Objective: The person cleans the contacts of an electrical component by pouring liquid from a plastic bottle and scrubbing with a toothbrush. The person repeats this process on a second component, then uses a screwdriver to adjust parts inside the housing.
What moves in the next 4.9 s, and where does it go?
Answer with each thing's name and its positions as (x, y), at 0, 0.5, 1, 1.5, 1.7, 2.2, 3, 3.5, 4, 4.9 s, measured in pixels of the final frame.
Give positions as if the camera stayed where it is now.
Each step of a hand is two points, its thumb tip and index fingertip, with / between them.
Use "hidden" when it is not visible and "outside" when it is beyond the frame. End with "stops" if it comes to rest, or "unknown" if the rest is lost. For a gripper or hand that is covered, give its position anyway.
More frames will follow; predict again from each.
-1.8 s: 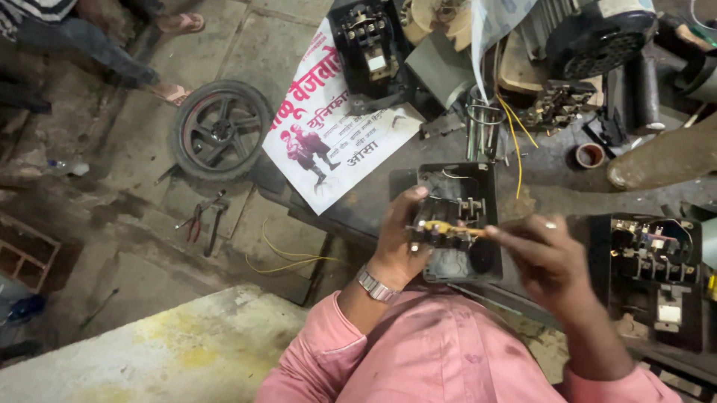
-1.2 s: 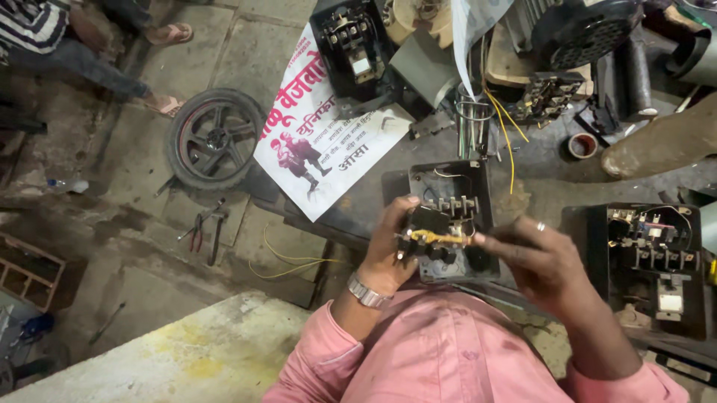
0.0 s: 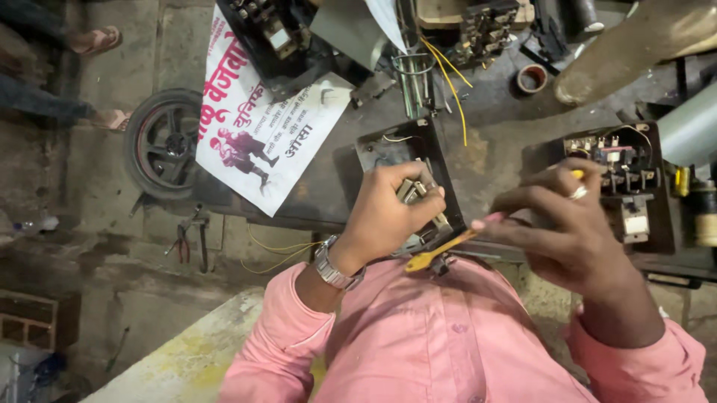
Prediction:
yellow and pink toothbrush: (470, 233) (536, 206) (505, 218) (530, 221) (519, 210) (496, 223) (514, 220) (491, 234) (472, 221) (466, 241)
black and brass contact block: (428, 218) (434, 224) (429, 216) (430, 215) (431, 214) (429, 209) (412, 228) (404, 235) (381, 248) (407, 240)
left hand: (441, 195)/(428, 199) (444, 193)/(434, 200) (436, 184)/(428, 193) (436, 182)/(430, 188) (437, 180)/(429, 187) (436, 179)/(430, 188) (399, 171)/(414, 193) (411, 178)/(415, 200) (391, 185)/(398, 211) (411, 211)/(415, 215)
right hand: (533, 229)/(494, 215) (545, 210)/(522, 198) (550, 225)/(526, 204) (557, 223)/(534, 213) (543, 223)/(524, 215) (527, 228)/(521, 220) (535, 234)/(526, 211) (526, 233)/(503, 221) (490, 233)/(477, 209) (523, 242)/(487, 234)

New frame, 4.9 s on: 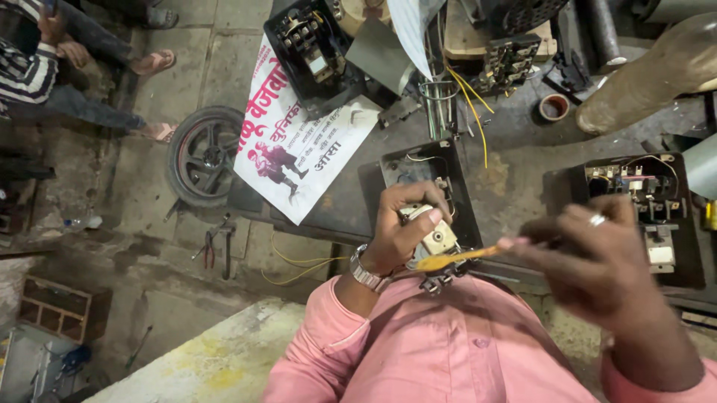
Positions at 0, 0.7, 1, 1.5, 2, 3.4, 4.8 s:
yellow and pink toothbrush: (491, 251) (539, 221) (515, 197) (519, 198) (550, 234) (493, 231) (541, 232)
black and brass contact block: (432, 244) (427, 240) (464, 218) (454, 233) (433, 224) (463, 230) (453, 249)
left hand: (438, 216)/(442, 221) (413, 201)/(423, 207) (418, 180)/(442, 183) (468, 230)/(454, 212) (462, 222)/(459, 196) (469, 236)/(457, 216) (470, 235)/(475, 240)
right hand: (548, 256)/(512, 244) (565, 247)/(543, 213) (498, 244)/(494, 215) (484, 246)/(479, 223) (552, 240)/(555, 206) (514, 234)/(521, 230) (552, 237)/(559, 227)

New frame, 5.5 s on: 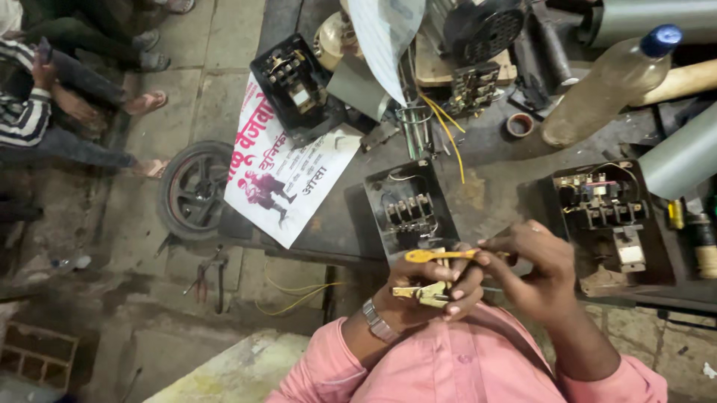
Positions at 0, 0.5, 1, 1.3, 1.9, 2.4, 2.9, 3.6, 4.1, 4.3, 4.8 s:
yellow and pink toothbrush: (470, 254) (472, 246) (480, 235) (492, 227) (476, 221) (491, 228) (509, 224) (470, 228) (462, 224) (453, 227) (445, 239)
black and brass contact block: (431, 278) (423, 279) (420, 270) (413, 261) (420, 265) (418, 256) (396, 245) (435, 205) (431, 185) (425, 184) (417, 207)
left hand: (440, 267)/(465, 274) (436, 278)/(441, 278) (436, 277)/(438, 278) (431, 266)/(433, 269) (434, 275)/(437, 277) (438, 275)/(441, 269) (421, 260)/(418, 244) (417, 207)/(427, 197) (446, 212)/(420, 187) (389, 188)/(387, 168) (375, 192)/(405, 194)
right hand: (485, 256)/(492, 246) (482, 245)/(489, 236) (487, 238)/(499, 228) (496, 234)/(511, 223) (485, 228)/(492, 219) (496, 225)/(502, 215) (510, 228)/(518, 222) (480, 241)/(478, 222) (473, 243)/(471, 222) (467, 248)/(463, 223) (461, 255)/(451, 226)

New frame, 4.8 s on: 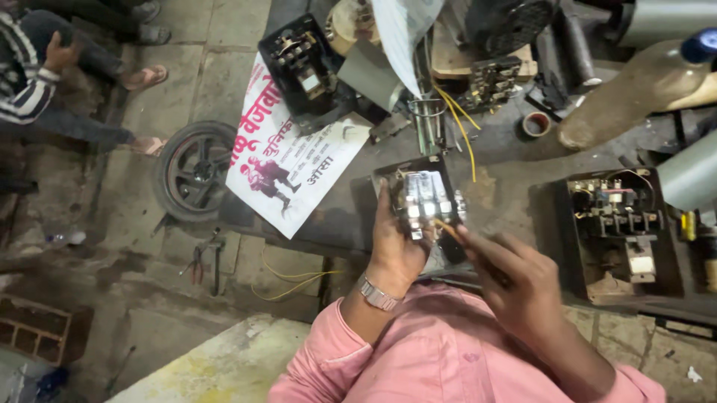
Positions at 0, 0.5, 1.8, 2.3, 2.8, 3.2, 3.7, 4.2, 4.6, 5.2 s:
yellow and pink toothbrush: (459, 237) (440, 247) (427, 250) (430, 252) (474, 249) (459, 228) (503, 232) (512, 220) (497, 239) outside
black and brass contact block: (428, 201) (424, 210) (418, 207) (421, 215) (418, 216) (418, 221) (423, 220) (430, 224) (430, 226) (502, 214)
left hand: (385, 184)/(417, 188) (386, 189)/(421, 187) (379, 196)/(401, 170) (378, 194)/(399, 169) (433, 228)/(395, 171) (435, 224)/(384, 169) (440, 226)/(397, 169) (446, 232)/(406, 178) (451, 233)/(407, 174) (518, 224)/(551, 193)
right hand: (474, 255)/(466, 225) (487, 266)/(469, 236) (482, 259)/(466, 232) (485, 261)/(470, 231) (515, 264)/(503, 234) (491, 262)/(474, 226) (523, 277)/(509, 241) (524, 259)/(513, 225) (513, 273)/(492, 242) (657, 268)/(664, 236)

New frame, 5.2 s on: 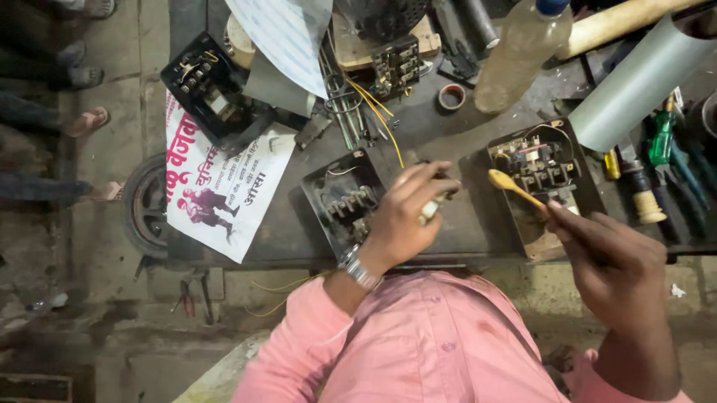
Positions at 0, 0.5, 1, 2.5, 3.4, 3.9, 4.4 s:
yellow and pink toothbrush: (543, 207) (611, 194) (446, 187) (381, 161) stops
black and brass contact block: (431, 199) (462, 149) (432, 140) stops
open dark metal starter housing: (352, 206) (352, 206) (352, 206) (310, 224) (420, 200) (434, 199) (437, 196)
clear plastic bottle with blue cap: (519, 54) (519, 54) (519, 54) hidden (596, 145) (610, 150) (604, 152)
left hand: (434, 211)/(451, 177) (463, 165)/(474, 119) (350, 254)/(319, 250) (277, 261)/(250, 230) (362, 226)/(352, 180) (379, 220)/(365, 178) (388, 219)/(369, 184)
right hand: (556, 230)/(552, 199) (612, 220)/(612, 191) (459, 219)/(440, 194) unknown

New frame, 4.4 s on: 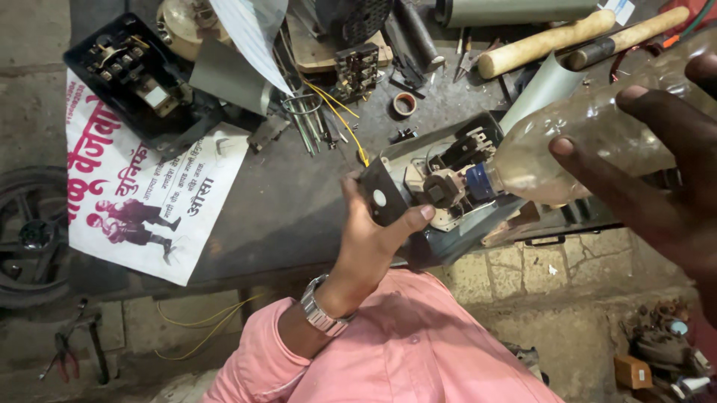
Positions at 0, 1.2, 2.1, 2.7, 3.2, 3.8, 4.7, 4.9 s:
open dark metal starter housing: (446, 188) (438, 194) (443, 192) (451, 199) stops
clear plastic bottle with blue cap: (605, 134) (595, 140) (582, 141) (645, 109) (630, 109) (646, 123) (660, 134) (662, 140)
left hand: (428, 209)/(388, 178) (426, 219)/(383, 183) (424, 222)/(389, 184) (411, 243)/(382, 188) (408, 246)/(382, 188) (400, 243)/(380, 187) (398, 238)/(381, 187) (398, 237)/(382, 189)
right hand: (590, 161)/(560, 142) (596, 169)/(540, 155) (563, 173)/(517, 164) (619, 147)/(596, 114) (625, 128)/(577, 117) (642, 148)/(593, 129) (653, 162)/(602, 140) (645, 173)/(598, 143)

